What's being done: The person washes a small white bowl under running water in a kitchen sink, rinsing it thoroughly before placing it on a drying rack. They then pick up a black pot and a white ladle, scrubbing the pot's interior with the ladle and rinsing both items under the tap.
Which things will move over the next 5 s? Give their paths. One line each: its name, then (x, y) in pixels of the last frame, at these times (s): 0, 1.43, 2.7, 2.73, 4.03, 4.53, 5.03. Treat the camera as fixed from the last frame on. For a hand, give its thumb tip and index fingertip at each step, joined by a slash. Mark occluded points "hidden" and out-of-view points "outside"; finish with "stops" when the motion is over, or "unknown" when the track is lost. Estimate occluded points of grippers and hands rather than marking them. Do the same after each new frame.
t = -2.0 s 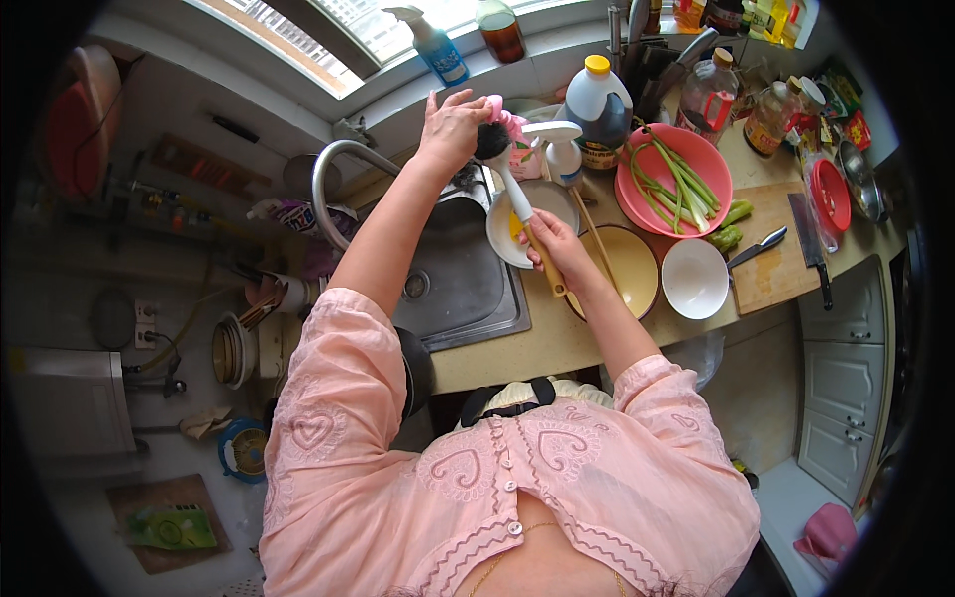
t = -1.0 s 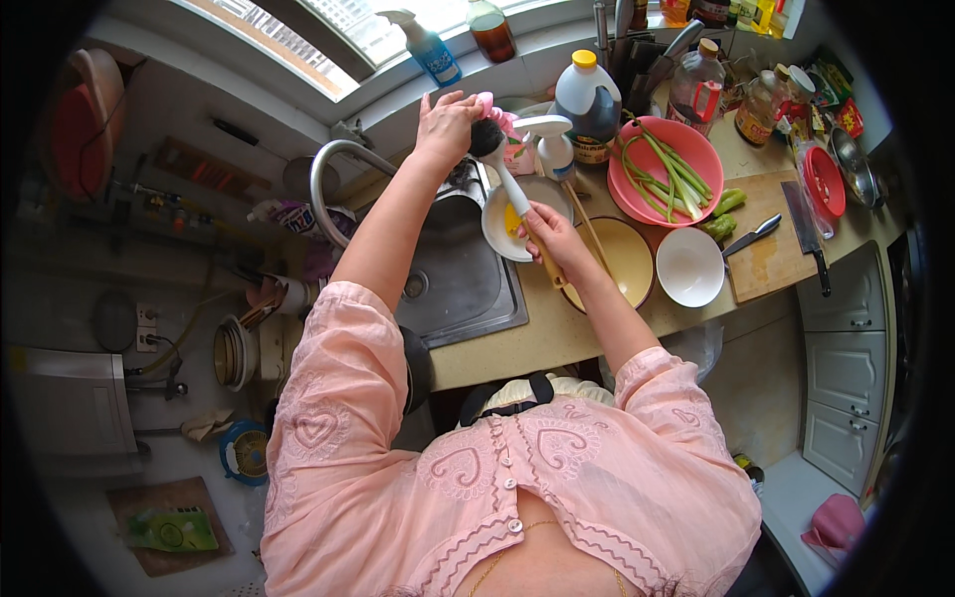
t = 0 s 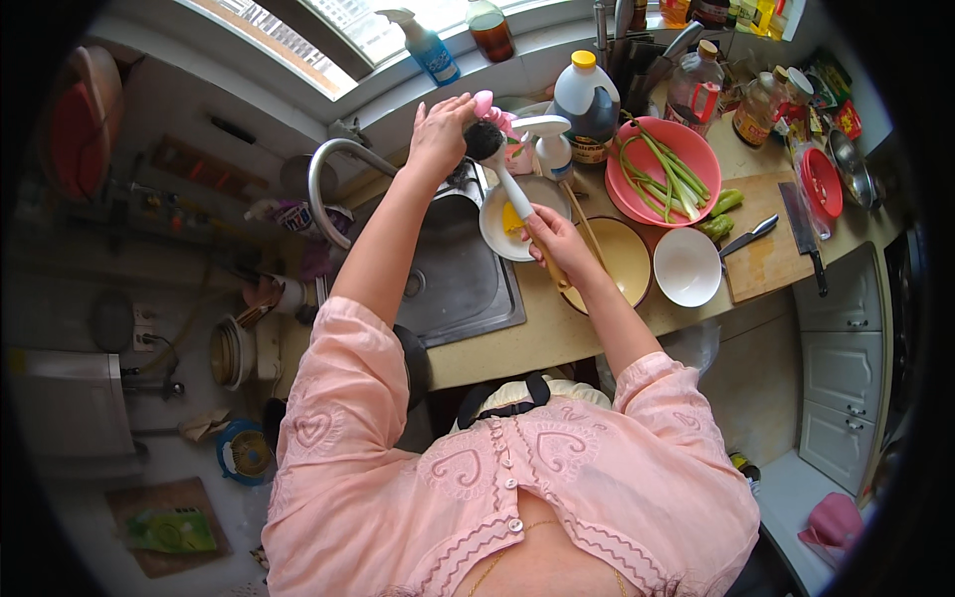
white dish brush with wooden handle: (519, 201) (441, 325) (431, 366) (435, 368) (431, 346) (428, 354) (438, 356)
black pot with silver rim: (413, 364) (399, 347) (411, 341) (411, 342) (418, 349) stops
left hand: (456, 126)/(474, 106) (377, 329)/(379, 327) (414, 373)/(395, 350) (411, 372)/(394, 347) (424, 375)/(391, 363) (432, 381)/(401, 367) (427, 375)/(390, 365)
right hand: (531, 217)/(519, 210) (450, 339)/(458, 332) (434, 366)/(433, 356) (439, 375)/(438, 364) (425, 352)/(429, 346) (424, 362)/(425, 350) (428, 363)/(431, 354)

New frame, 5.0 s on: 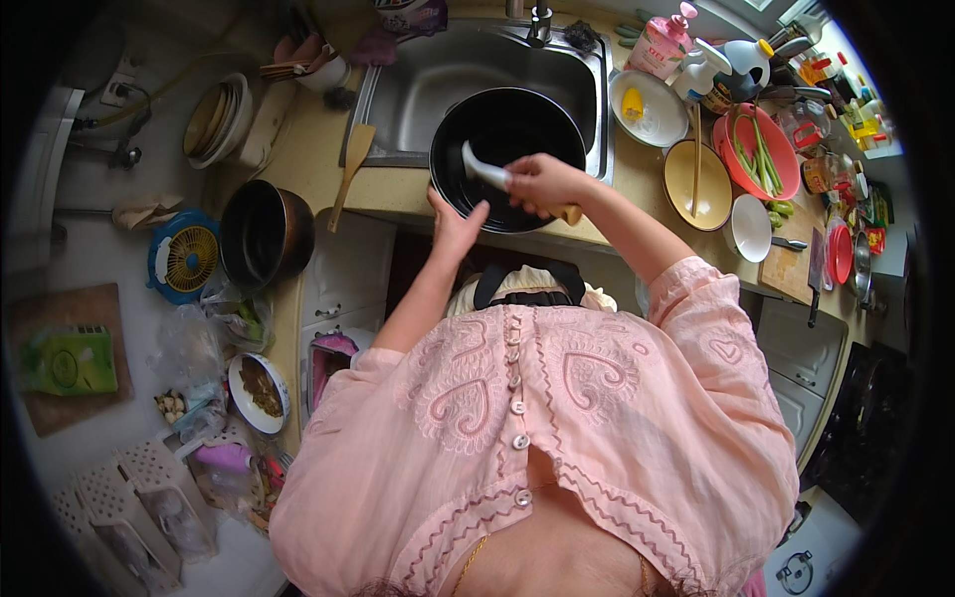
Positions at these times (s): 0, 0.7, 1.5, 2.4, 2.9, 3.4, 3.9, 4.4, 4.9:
white dish brush with wooden handle: (515, 184) (530, 148) (526, 167) (525, 174) (516, 192) (524, 194) (530, 171) (530, 196) (543, 190)
left hand: (479, 204)/(437, 178) (475, 202)/(451, 176) (486, 211)/(460, 186) (474, 202)/(452, 169) (479, 212)/(452, 182) (475, 207)/(454, 176) (470, 206)/(448, 176) (463, 203)/(443, 167) (491, 212)/(450, 185)
right hand: (506, 185)/(501, 180) (528, 141)/(517, 141) (520, 167)/(513, 164) (524, 176)/(512, 163) (512, 193)/(509, 194) (526, 198)/(512, 186) (525, 171)/(515, 159) (536, 200)/(520, 186) (576, 208)/(554, 191)

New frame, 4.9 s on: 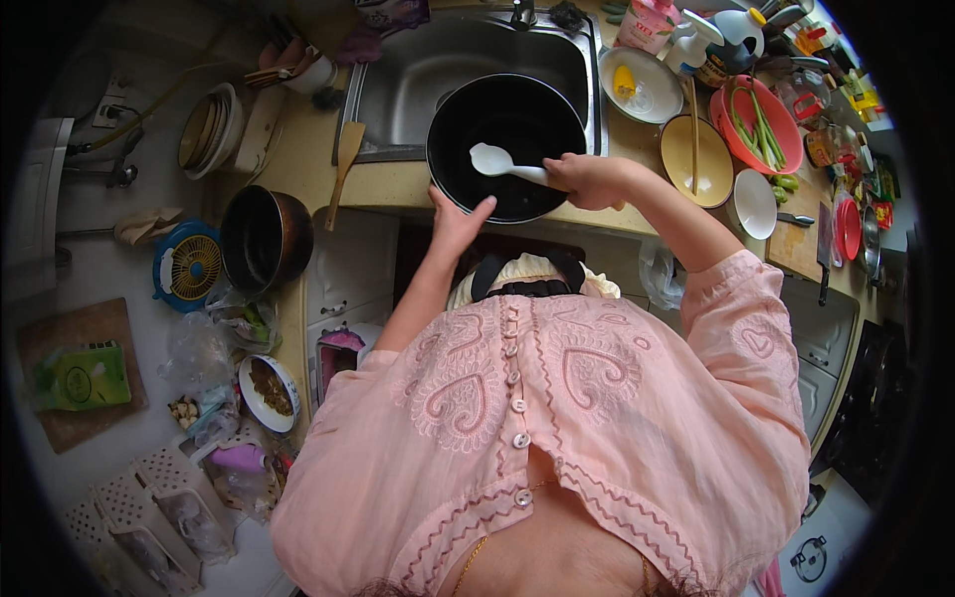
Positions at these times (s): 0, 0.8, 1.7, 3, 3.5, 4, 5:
white dish brush with wooden handle: (536, 175) (516, 182) (502, 178) (519, 164) (521, 189) (519, 162) (521, 196)
left hand: (485, 201)/(443, 176) (461, 190)/(437, 150) (460, 188)/(434, 154) (489, 200)/(450, 174) (464, 194)/(439, 161) (477, 188)/(443, 152) (464, 193)/(435, 166)
right hand: (571, 191)/(548, 175) (522, 189)/(515, 191) (523, 202)/(523, 199) (519, 173)/(521, 180) (525, 197)/(525, 200) (522, 165)/(515, 161) (523, 200)/(516, 191)

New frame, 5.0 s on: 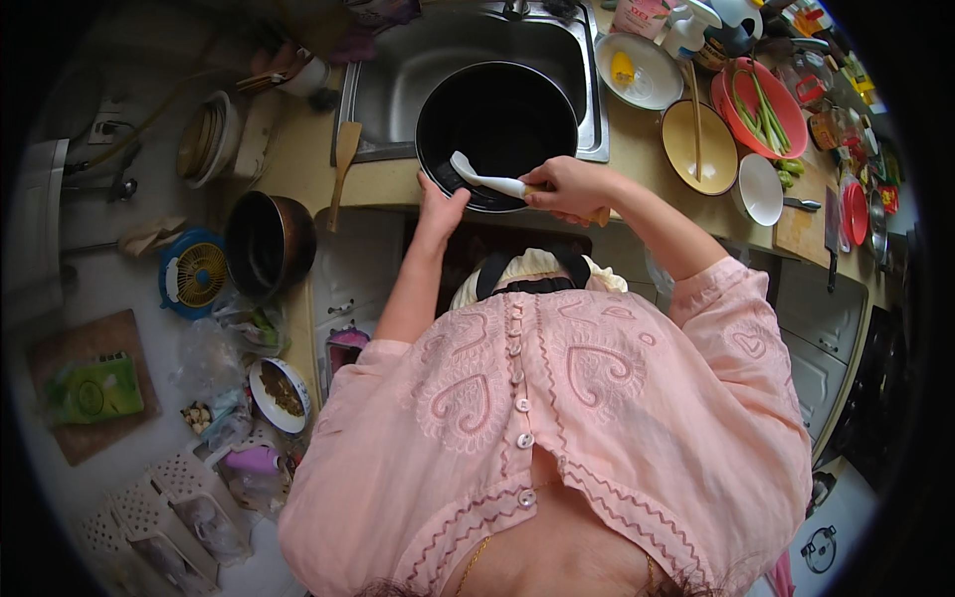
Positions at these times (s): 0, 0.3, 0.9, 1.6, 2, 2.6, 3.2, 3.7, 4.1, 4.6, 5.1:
white dish brush with wooden handle: (522, 190) (513, 180) (519, 178) (518, 191) (530, 191) (523, 164) (504, 143) (487, 166) (488, 156) (499, 182) (497, 170)
left hand: (466, 188)/(436, 161) (477, 195)/(454, 168) (464, 190)/(450, 154) (482, 198)/(450, 169) (472, 194)/(445, 163) (488, 191)/(458, 157) (493, 187)/(460, 161) (490, 192)/(459, 161) (484, 189)/(456, 159) (478, 190)/(462, 161) (479, 189)/(471, 168)
right hand: (524, 194)/(518, 185) (515, 190)/(507, 183) (526, 191)/(518, 179) (526, 199)/(515, 187) (533, 195)/(529, 194) (528, 174)/(520, 169) (527, 175)/(519, 140) (536, 199)/(505, 160) (528, 191)/(500, 154) (543, 216)/(515, 176) (530, 201)/(509, 165)

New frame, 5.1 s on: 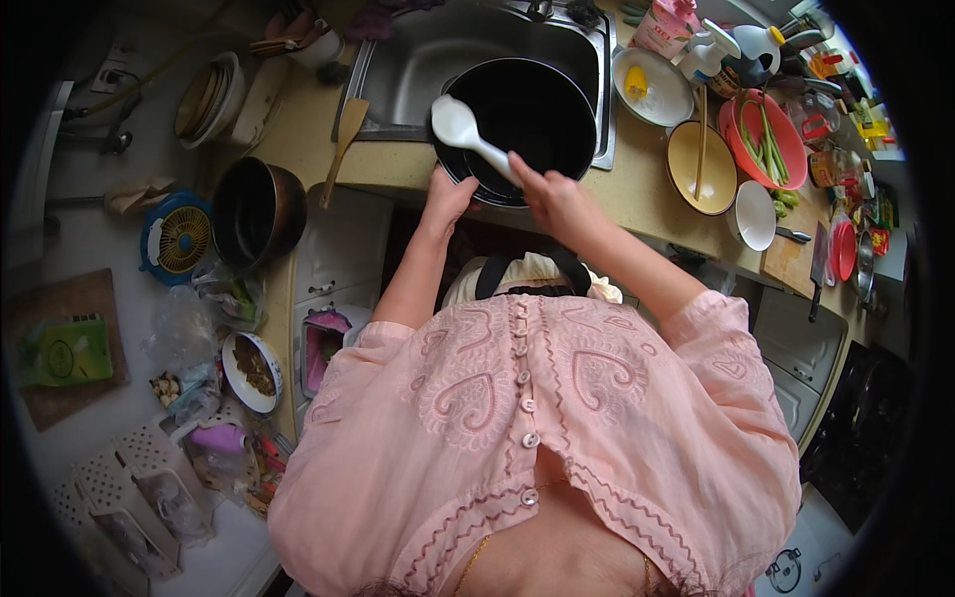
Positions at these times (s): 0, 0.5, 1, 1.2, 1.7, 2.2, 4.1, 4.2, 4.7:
white dish brush with wooden handle: (501, 163) (515, 126) (492, 158) (496, 186) (508, 167) (533, 197) (526, 149) (532, 174) (520, 150)
left hand: (478, 181)/(472, 160) (480, 185)/(462, 151) (498, 198)/(467, 168) (480, 197)/(467, 169) (479, 192)/(453, 159) (467, 168)/(450, 153) (482, 184)/(479, 156) (475, 184)/(471, 155) (483, 181)/(466, 151)
right hand: (531, 198)/(515, 160) (543, 162)/(527, 124) (522, 196)/(506, 150) (526, 222)/(510, 176) (508, 174)/(498, 160) (548, 210)/(529, 192) (529, 153)/(514, 143) (533, 178)/(516, 163) (524, 155)/(513, 151)

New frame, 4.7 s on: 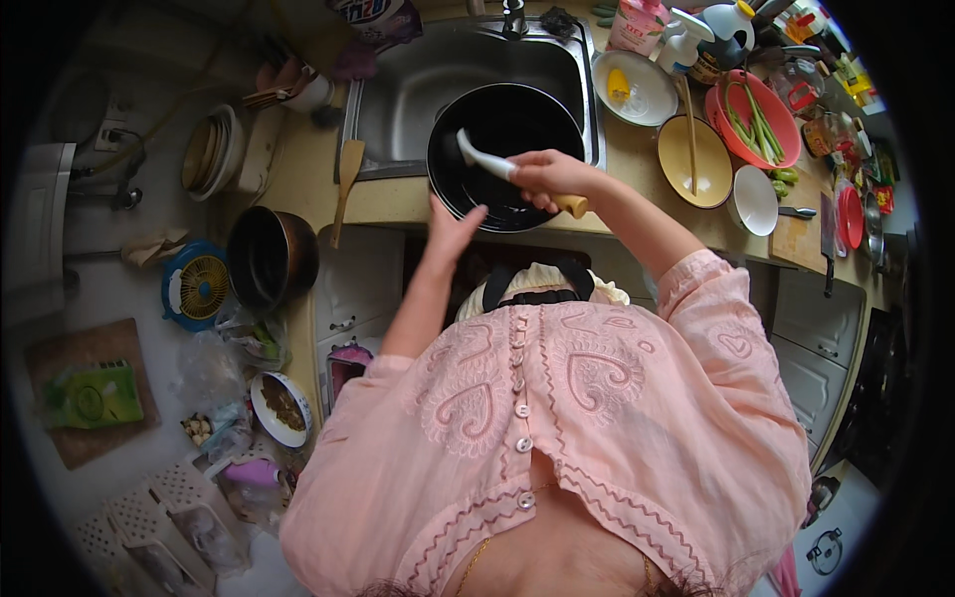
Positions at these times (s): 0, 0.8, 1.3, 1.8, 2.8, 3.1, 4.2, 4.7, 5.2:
white dish brush with wooden handle: (513, 173) (512, 180) (516, 189) (527, 199) (527, 169) (513, 181) (511, 140) (503, 180) (549, 141)
black pot with silver rim: (506, 157) (509, 157) (506, 156) (505, 155) (518, 145) (520, 141) (502, 142) stops
left hand: (483, 206)/(464, 179) (476, 210)/(458, 176) (477, 212)/(459, 177) (475, 210)/(456, 175) (468, 180)/(463, 155) (466, 167)/(466, 151) (446, 154)/(452, 140) (446, 150)/(450, 136) (443, 147)/(447, 138)
right hand: (517, 178)/(507, 174) (513, 180)/(508, 183) (517, 187)/(504, 176) (534, 206)/(519, 197) (535, 169)/(552, 180) (535, 188)/(526, 183) (512, 141)/(532, 152) (531, 176)/(519, 180) (557, 148)/(559, 152)

